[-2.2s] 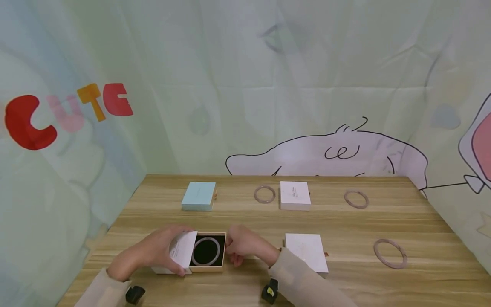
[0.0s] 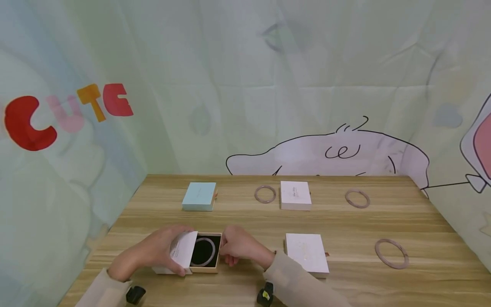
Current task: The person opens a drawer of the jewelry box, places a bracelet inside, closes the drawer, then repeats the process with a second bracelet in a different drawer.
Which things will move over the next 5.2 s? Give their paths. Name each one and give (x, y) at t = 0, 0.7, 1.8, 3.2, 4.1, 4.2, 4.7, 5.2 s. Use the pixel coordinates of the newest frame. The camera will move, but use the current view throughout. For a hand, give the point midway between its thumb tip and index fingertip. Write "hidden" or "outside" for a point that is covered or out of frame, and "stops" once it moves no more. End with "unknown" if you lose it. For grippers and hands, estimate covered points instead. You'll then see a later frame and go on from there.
right hand: (216, 252) (213, 252) (208, 252) (204, 251) (200, 251) stops

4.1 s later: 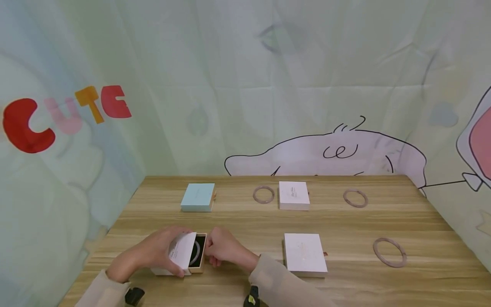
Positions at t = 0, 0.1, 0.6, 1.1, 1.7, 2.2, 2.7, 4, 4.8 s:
left hand: (182, 249) (182, 250) (182, 249) (182, 249) (182, 249) (182, 249) (183, 249) (187, 226) (190, 204)
right hand: (199, 252) (198, 252) (197, 252) (196, 252) (192, 252) (189, 252) (189, 253) (197, 224) (210, 200)

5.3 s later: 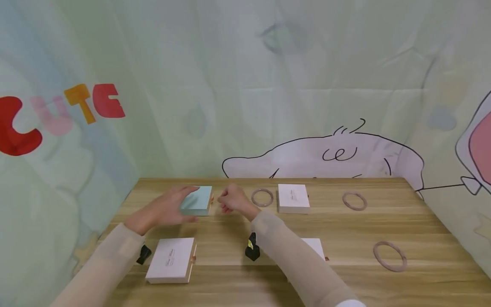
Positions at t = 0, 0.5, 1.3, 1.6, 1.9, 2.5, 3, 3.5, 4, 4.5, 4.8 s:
left hand: (191, 201) (191, 197) (196, 197) (199, 197) stops

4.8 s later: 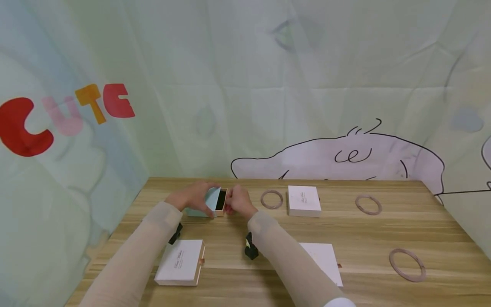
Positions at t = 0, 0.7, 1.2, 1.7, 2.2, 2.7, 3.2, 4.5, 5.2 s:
right hand: (218, 201) (221, 202) (223, 202) (224, 202) (225, 202) (227, 202) (229, 202) (233, 202) (234, 202)

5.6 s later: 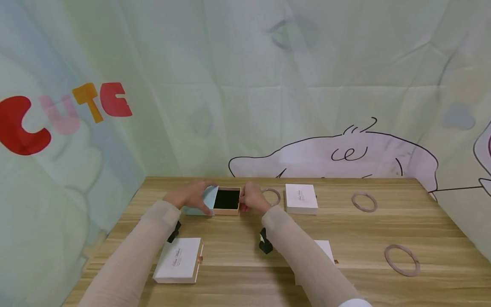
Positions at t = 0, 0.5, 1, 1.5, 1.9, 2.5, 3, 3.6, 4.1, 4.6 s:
right hand: (232, 201) (232, 201) (235, 200) (243, 192) (247, 189) (253, 192) (255, 195) (255, 200) (256, 197) (253, 192)

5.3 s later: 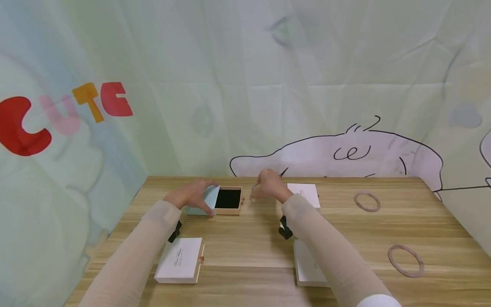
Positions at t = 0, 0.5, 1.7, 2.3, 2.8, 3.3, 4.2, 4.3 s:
pale purple bracelet: (260, 193) (257, 192) (247, 193) (241, 193) (236, 194) (233, 194) (228, 196) (228, 196)
right hand: (250, 190) (246, 191) (232, 191) (227, 192) (221, 194) (219, 194) (214, 197) (214, 197)

